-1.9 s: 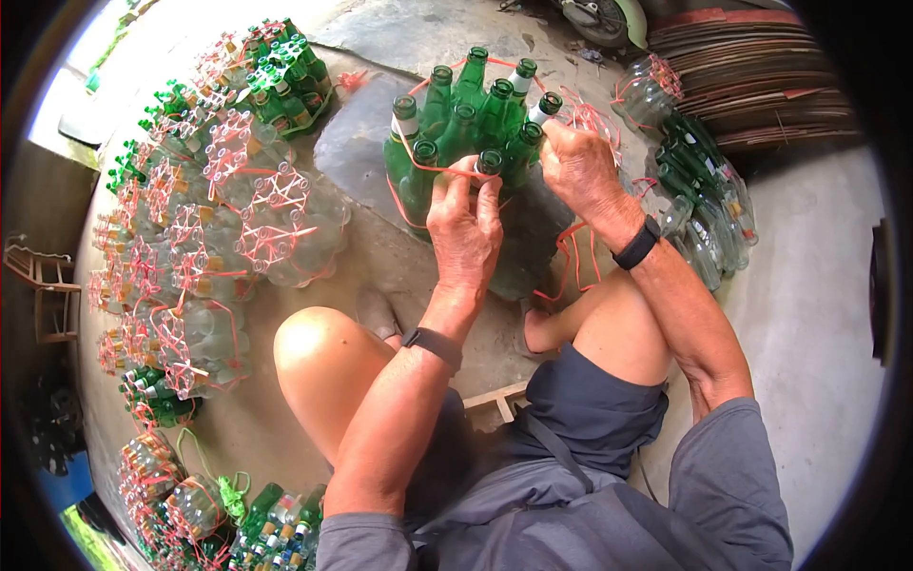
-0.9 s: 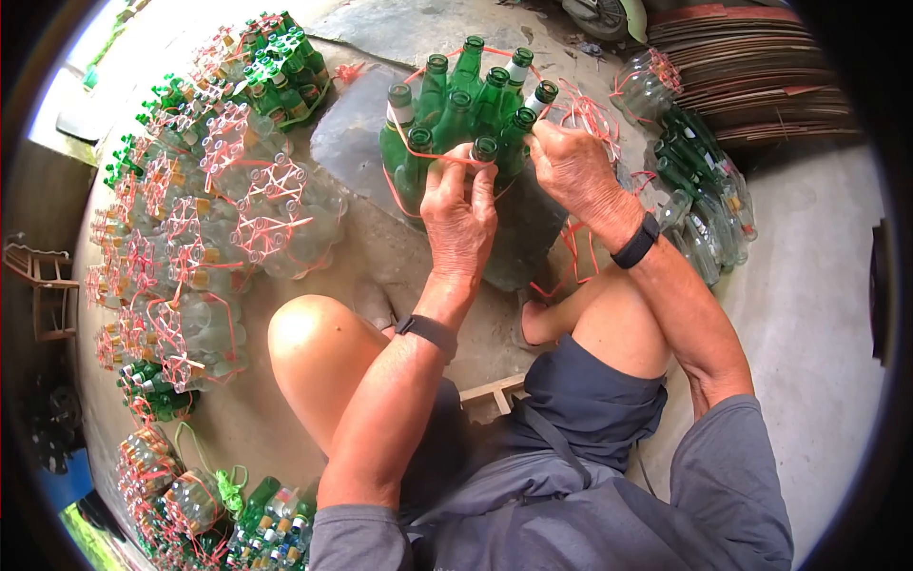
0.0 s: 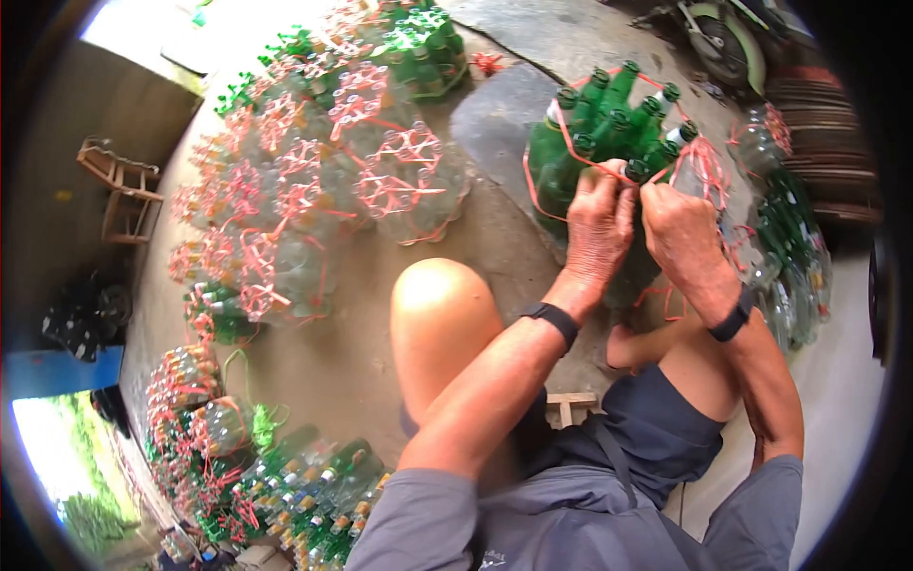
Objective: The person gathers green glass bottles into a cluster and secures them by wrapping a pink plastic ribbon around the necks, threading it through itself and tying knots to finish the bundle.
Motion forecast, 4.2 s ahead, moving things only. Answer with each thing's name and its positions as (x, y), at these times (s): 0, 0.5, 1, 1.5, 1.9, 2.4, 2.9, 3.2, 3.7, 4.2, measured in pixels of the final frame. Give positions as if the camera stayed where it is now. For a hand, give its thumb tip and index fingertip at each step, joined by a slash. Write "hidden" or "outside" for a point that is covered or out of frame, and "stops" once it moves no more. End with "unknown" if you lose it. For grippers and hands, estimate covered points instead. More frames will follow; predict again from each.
pink plastic ribbon: (622, 180) (614, 174) (600, 167) (598, 165) (606, 166) (613, 170) (615, 173) (615, 172) (617, 175) (621, 178)
left hand: (630, 183)/(622, 159) (622, 196)/(621, 158) (635, 196)/(626, 166) (642, 183)/(625, 177) (639, 184)/(626, 177) (639, 184)/(625, 161) stops
right hand: (651, 207)/(653, 205) (637, 209)/(644, 206) (632, 197)/(633, 190) (627, 173)/(628, 164) (621, 164)/(629, 153) (624, 157)/(633, 150) (643, 156)/(660, 159) (656, 170)/(666, 179) (657, 199)/(661, 202) (643, 215)/(654, 214)

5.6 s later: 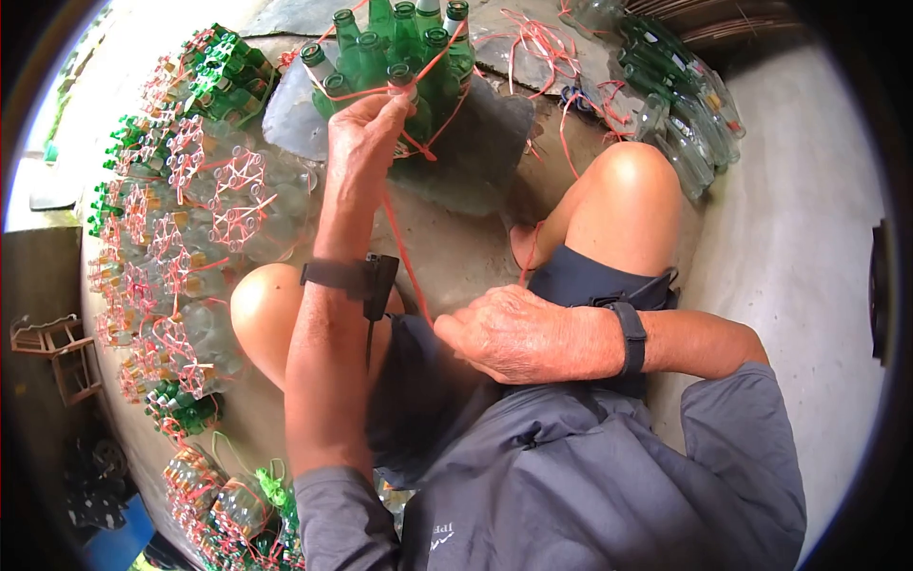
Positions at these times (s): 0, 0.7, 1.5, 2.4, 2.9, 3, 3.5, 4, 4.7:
pink plastic ribbon: (399, 91) (391, 90) (375, 95) (371, 97) (365, 94) (363, 95) (368, 94) (371, 89) (378, 84)
left hand: (410, 92)/(414, 110) (402, 92)/(405, 106) (367, 105)/(361, 110) (356, 105)/(349, 124) (349, 104)/(349, 115) (350, 102)/(350, 115) (363, 99)/(367, 114) (364, 95)/(369, 102) (370, 93)/(380, 103)
right hand: (469, 352)/(469, 336) (479, 373)/(477, 348) (389, 64)/(375, 68) (391, 84)/(390, 98) (395, 72)/(384, 73) (394, 82)/(379, 79) (394, 68)/(380, 67) (376, 54)/(378, 39) (378, 49)/(387, 31)

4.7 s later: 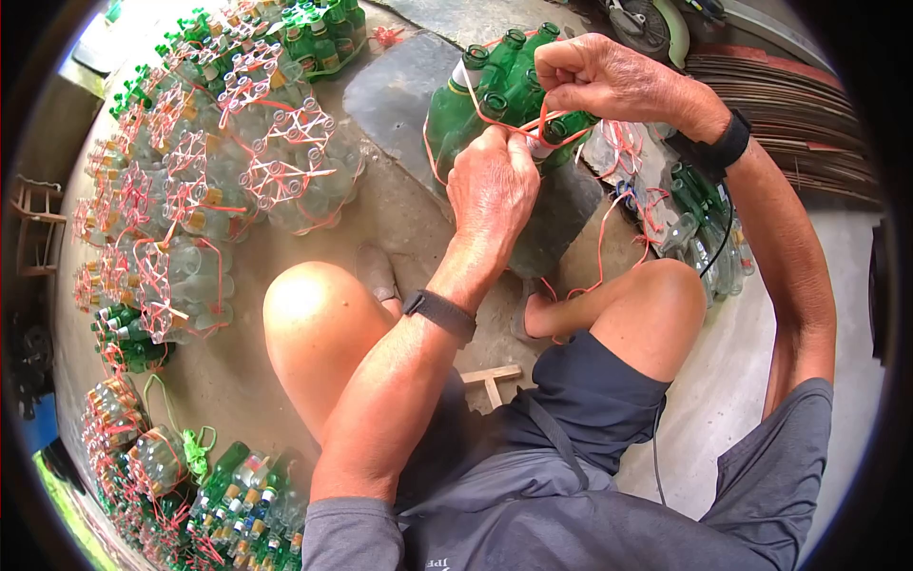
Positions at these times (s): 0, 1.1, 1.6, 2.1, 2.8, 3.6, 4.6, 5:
left hand: (518, 132)/(514, 143) (514, 137)/(524, 147) (511, 139)/(519, 146) (497, 146)/(509, 159) (496, 135)/(509, 146) (502, 137)/(509, 140) (518, 112)/(502, 124) (518, 90)/(507, 91)
right hand: (555, 100)/(572, 88) (528, 62)/(519, 59) (542, 67)/(523, 76) (547, 71)/(518, 77) (527, 133)/(537, 66) (527, 133)/(538, 69) (526, 133)/(534, 74) (530, 133)/(534, 75)

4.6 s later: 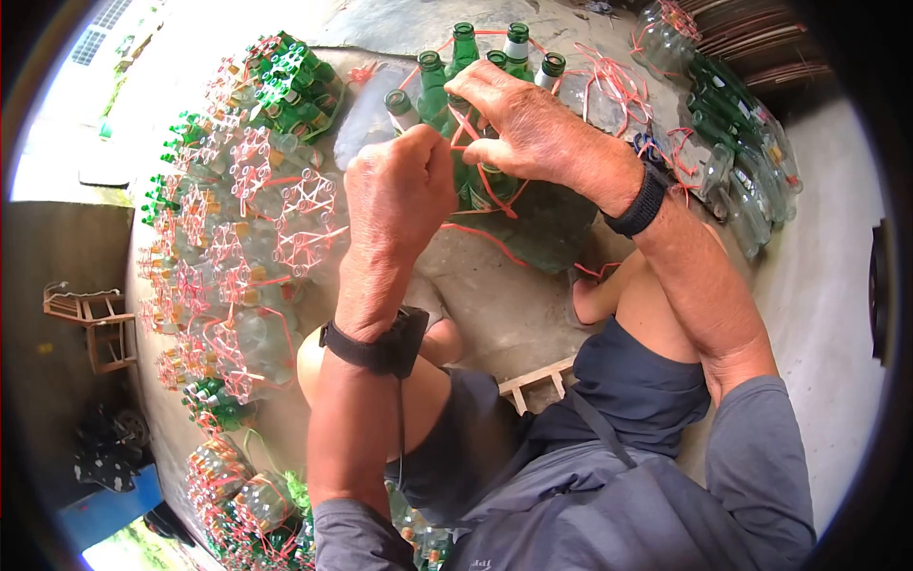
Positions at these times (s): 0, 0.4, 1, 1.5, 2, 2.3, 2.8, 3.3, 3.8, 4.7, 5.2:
cluster of green glass bottles: (468, 121) (469, 119) (473, 118) (470, 118) (470, 119) (470, 119) (469, 119) (486, 120) (489, 122) (488, 124) (478, 128)
pink plastic ribbon: (459, 144) (461, 141) (460, 140) (456, 142) (457, 144) (457, 145) (460, 146) (515, 137) (515, 142) (491, 167) (483, 169)
left hand: (442, 141)/(434, 157) (439, 116)/(434, 119) (432, 114)/(425, 116) (423, 122)/(418, 126) (414, 127)/(414, 130) (417, 130)/(416, 135) (421, 131)/(416, 144) (481, 158)/(480, 171) (486, 164)/(490, 167) (477, 181)/(477, 178) (471, 166)/(475, 174)
right hand: (472, 148)/(453, 88) (474, 148)/(451, 92) (481, 146)/(459, 97) (479, 144)/(466, 105) (486, 144)/(477, 113) (494, 151)/(489, 126) (487, 155)/(495, 134) (542, 133)/(533, 117) (545, 134)/(532, 115) (544, 134)/(532, 111) (515, 129)/(490, 121)

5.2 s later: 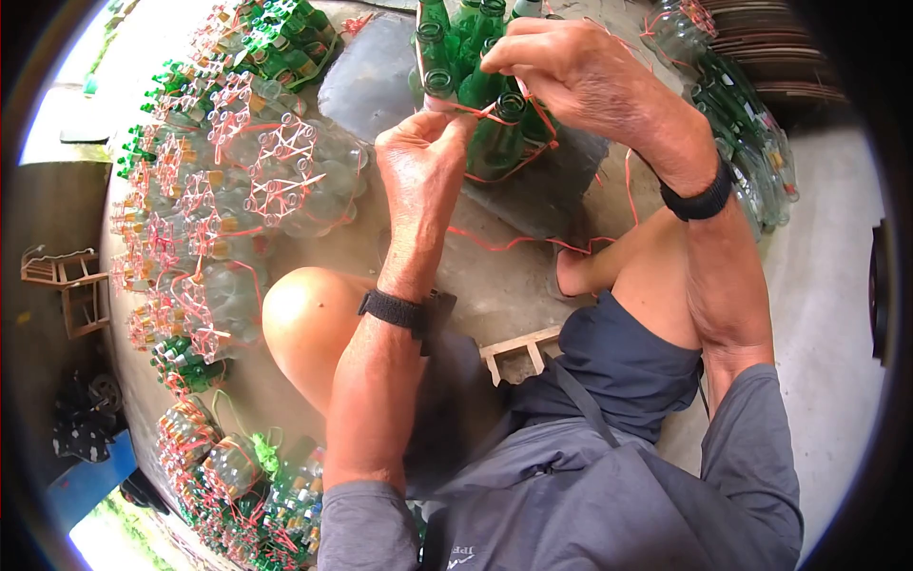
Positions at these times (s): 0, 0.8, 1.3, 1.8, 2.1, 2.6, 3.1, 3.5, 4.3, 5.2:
pink plastic ribbon: (482, 114) (473, 112) (476, 108) (473, 100) (483, 98) (491, 93) (493, 96) (493, 98) (491, 100) (473, 105)
left hand: (469, 111)/(471, 121) (462, 96)/(439, 131) (464, 102)/(445, 140) (468, 101)/(463, 125) (475, 104)/(475, 120) (474, 109)/(479, 118) (473, 110)/(481, 117) (472, 110)/(483, 109) (467, 116)/(480, 120) (459, 118)/(470, 130)
right hand: (524, 74)/(497, 63) (497, 98)/(480, 121) (497, 106)/(494, 106) (501, 79)/(499, 74) (515, 59)/(526, 49) (523, 42)/(540, 26) (507, 29)/(512, 18) (501, 27)/(500, 22) (505, 31)/(494, 36) (501, 81)/(512, 67)

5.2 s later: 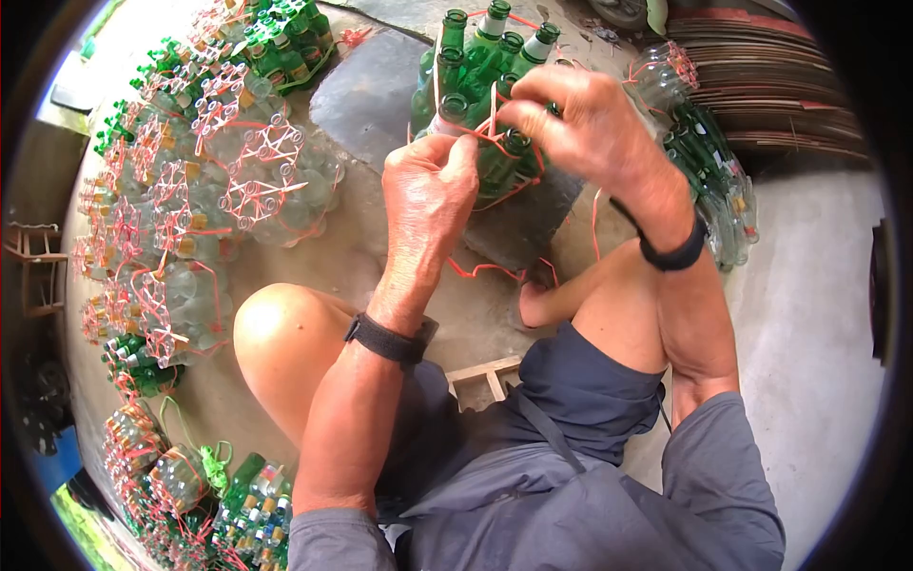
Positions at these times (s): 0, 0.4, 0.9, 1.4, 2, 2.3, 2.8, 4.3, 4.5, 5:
pink plastic ribbon: (482, 134) (475, 133) (472, 131) (479, 129) (479, 127) (484, 126) (479, 120) (496, 129) (529, 129) (546, 128)
left hand: (465, 144)/(471, 158) (461, 137)/(461, 145) (454, 133)/(444, 145) (461, 121)/(449, 126) (463, 109)/(459, 113) (476, 94)/(469, 101) (468, 89)/(463, 93) (453, 107)/(444, 110) (485, 125)/(474, 128) (518, 137)/(517, 147)
right hand: (517, 116)/(526, 104) (506, 145)/(508, 130) (506, 144)/(510, 134) (506, 144)/(509, 135) (500, 146)/(499, 128) (505, 151)/(505, 132) (507, 155)/(505, 138) (531, 149)/(523, 130) (562, 143)/(554, 126) (582, 132)/(570, 127)

